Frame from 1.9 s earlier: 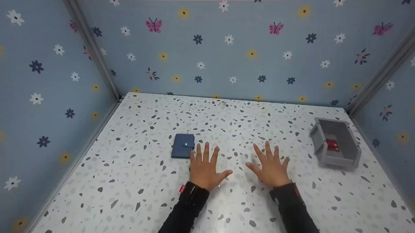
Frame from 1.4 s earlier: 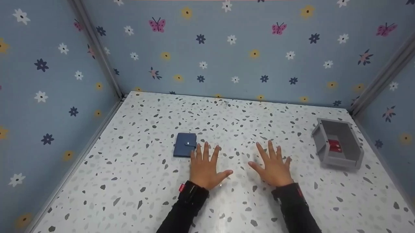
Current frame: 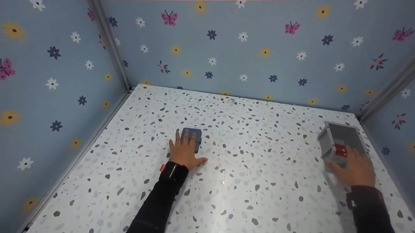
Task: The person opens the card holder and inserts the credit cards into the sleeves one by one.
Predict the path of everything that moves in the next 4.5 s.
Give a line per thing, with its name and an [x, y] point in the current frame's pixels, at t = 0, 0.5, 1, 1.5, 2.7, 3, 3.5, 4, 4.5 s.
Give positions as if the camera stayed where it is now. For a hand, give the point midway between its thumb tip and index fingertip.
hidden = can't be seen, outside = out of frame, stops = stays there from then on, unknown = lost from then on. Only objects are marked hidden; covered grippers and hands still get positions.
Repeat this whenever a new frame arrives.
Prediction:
blue card holder: [191, 140] [191, 140] [193, 142] [198, 148] [215, 160] [220, 163] [228, 168] [233, 174] [236, 182]
gray plastic bin: [343, 144] [344, 145] [344, 147] [340, 147] [315, 147] [308, 147] [299, 148] [293, 150] [290, 152]
red credit card: [341, 150] [341, 150] [340, 150] [335, 151] [310, 150] [304, 150] [296, 150] [289, 152] [287, 154]
left hand: [196, 143] [193, 142] [194, 144] [199, 150] [215, 163] [220, 167] [227, 172] [233, 179] [236, 186]
right hand: [332, 150] [326, 160] [323, 159] [318, 158] [293, 159] [287, 159] [279, 162] [274, 166] [272, 169]

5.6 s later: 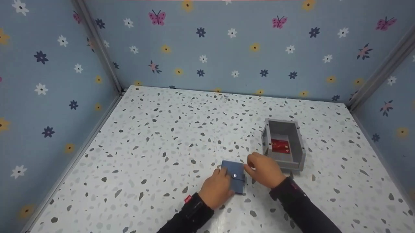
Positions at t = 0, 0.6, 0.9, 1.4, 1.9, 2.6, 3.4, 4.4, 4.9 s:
blue card holder: [233, 177] [232, 176] [231, 176] [233, 177] [233, 177] [232, 175] [225, 177] [222, 178] [222, 179]
left hand: [226, 181] [225, 181] [225, 182] [225, 183] [227, 180] [240, 184] [212, 165] [208, 174] [208, 174]
right hand: [242, 164] [231, 173] [231, 173] [240, 170] [250, 177] [248, 177] [247, 177] [248, 177] [253, 152]

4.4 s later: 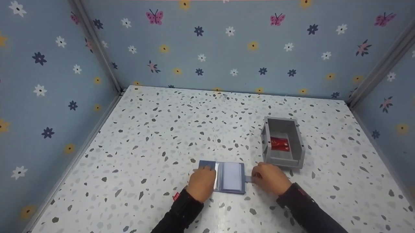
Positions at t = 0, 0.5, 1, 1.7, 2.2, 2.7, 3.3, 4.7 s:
red credit card: [279, 144] [279, 144] [279, 144] [279, 144] [279, 144] [273, 141] [274, 142] [252, 135]
right hand: [247, 175] [252, 150] [260, 132] [268, 128] [265, 135] [266, 141] [270, 139] [255, 128]

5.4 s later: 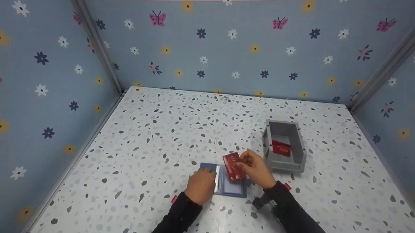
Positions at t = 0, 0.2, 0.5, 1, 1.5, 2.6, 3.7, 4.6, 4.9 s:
red credit card: [233, 166] [234, 169] [233, 169] [232, 168] [229, 166] [217, 176] [228, 179] [232, 180] [232, 180]
left hand: [209, 174] [212, 171] [215, 159] [222, 157] [219, 156] [209, 162] [217, 166] [217, 176] [214, 178]
right hand: [233, 159] [233, 162] [233, 162] [233, 162] [233, 163] [234, 179] [234, 178] [233, 177] [235, 168]

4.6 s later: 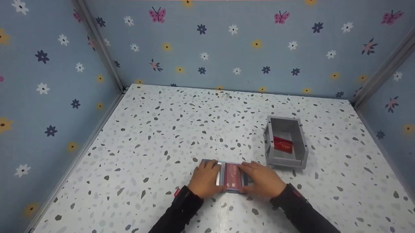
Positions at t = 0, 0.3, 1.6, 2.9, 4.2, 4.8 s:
red credit card: [283, 145] [283, 145] [283, 145] [278, 143] [250, 149] [241, 170]
right hand: [235, 173] [236, 165] [269, 135] [274, 137] [249, 144] [238, 163]

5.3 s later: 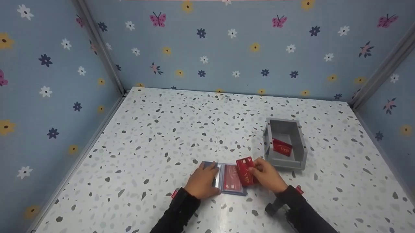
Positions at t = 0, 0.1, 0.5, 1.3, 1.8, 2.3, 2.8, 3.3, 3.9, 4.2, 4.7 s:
red credit card: [232, 178] [232, 178] [235, 178] [235, 174] [218, 173] [213, 175] [211, 176] [211, 176] [211, 176] [211, 176] hidden
red credit card: [246, 171] [247, 171] [248, 171] [251, 170] [244, 170] [235, 170] [229, 175] [229, 175] [226, 177] [221, 177] [216, 176]
left hand: [215, 176] [215, 176] [229, 177] [232, 171] [210, 161] [203, 166] [201, 163] [201, 167] [201, 169] [202, 168] [203, 166]
right hand: [245, 166] [246, 166] [247, 166] [250, 163] [244, 164] [233, 164] [228, 168] [228, 166] [225, 169] [221, 167] [216, 166]

